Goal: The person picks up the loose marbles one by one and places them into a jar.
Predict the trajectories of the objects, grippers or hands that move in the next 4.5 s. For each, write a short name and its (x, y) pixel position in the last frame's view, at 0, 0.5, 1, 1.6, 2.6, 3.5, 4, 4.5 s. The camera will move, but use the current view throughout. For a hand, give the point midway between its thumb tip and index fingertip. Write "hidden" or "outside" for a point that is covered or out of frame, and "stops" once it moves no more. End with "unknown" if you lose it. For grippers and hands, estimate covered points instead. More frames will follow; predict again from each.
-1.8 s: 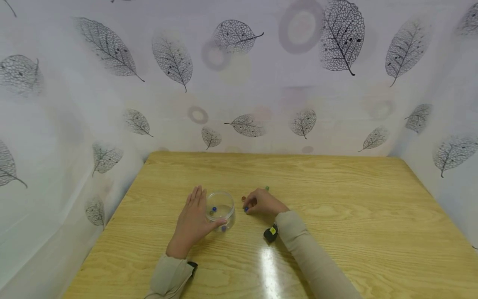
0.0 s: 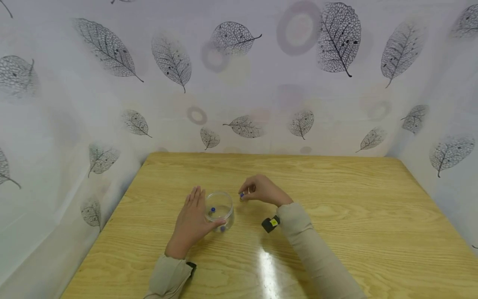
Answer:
blue marble: (242, 194) (233, 193) (226, 197) (225, 202) (213, 214) hidden hidden hidden
right hand: (240, 197) (230, 196) (224, 199) (222, 199) (228, 195) (246, 190) (246, 195) (245, 199)

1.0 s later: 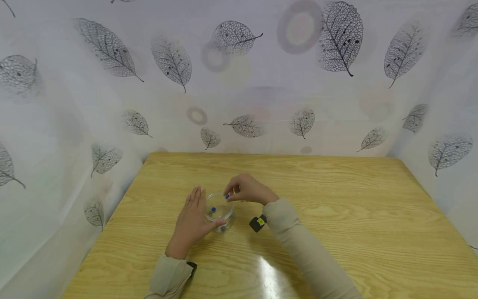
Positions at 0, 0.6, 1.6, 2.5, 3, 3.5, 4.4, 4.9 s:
blue marble: (228, 197) (226, 202) (215, 214) hidden hidden hidden hidden hidden
right hand: (226, 199) (224, 199) (229, 195) (247, 190) (247, 195) (246, 199) stops

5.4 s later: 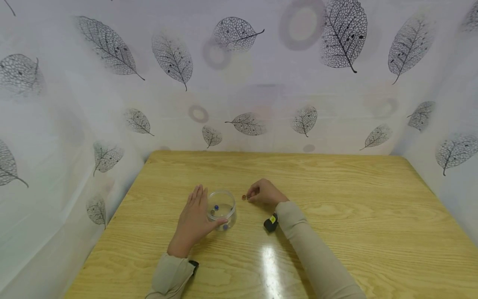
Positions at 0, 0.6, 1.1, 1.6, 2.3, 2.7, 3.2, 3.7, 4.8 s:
brown marble: (248, 198) (251, 197) (254, 195) (257, 192) (255, 188) (251, 186) (244, 185) (238, 186) (227, 192)
right hand: (247, 200) (250, 200) (253, 199) (256, 196) (254, 191) (249, 188) (243, 187) (236, 188) (225, 194)

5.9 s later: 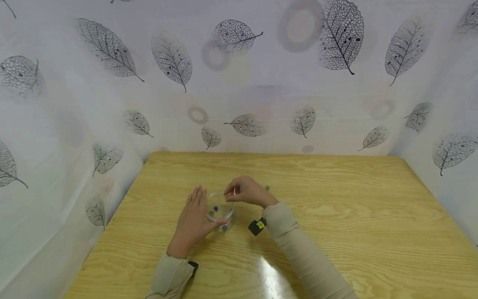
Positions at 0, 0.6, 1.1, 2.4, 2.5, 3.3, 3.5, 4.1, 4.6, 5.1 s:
brown marble: (226, 196) (227, 196) (219, 207) stops
right hand: (225, 199) (226, 198) (227, 196) (259, 179) (261, 181) (267, 187) (268, 189) stops

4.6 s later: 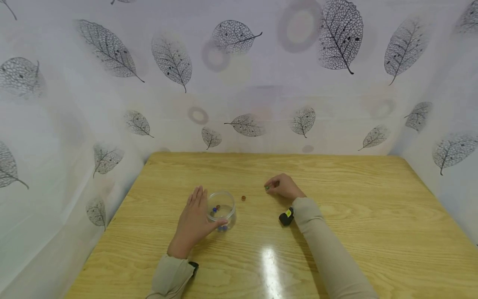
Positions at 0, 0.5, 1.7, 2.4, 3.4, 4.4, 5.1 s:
green marble: (267, 188) (267, 187) (257, 184) (237, 189) hidden (220, 213) (220, 213)
right hand: (266, 190) (266, 191) (255, 186) (235, 191) (226, 197) (245, 194) (245, 198)

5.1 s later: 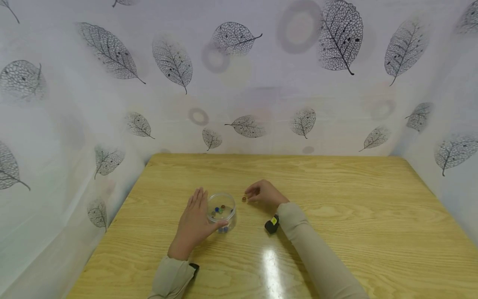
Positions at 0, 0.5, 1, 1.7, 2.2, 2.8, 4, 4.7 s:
brown marble: (244, 199) (244, 199) (244, 199) (244, 200) (245, 199) (246, 189) (228, 205) hidden
right hand: (245, 199) (244, 200) (242, 202) (242, 202) (243, 201) (245, 192) (226, 197) (229, 196)

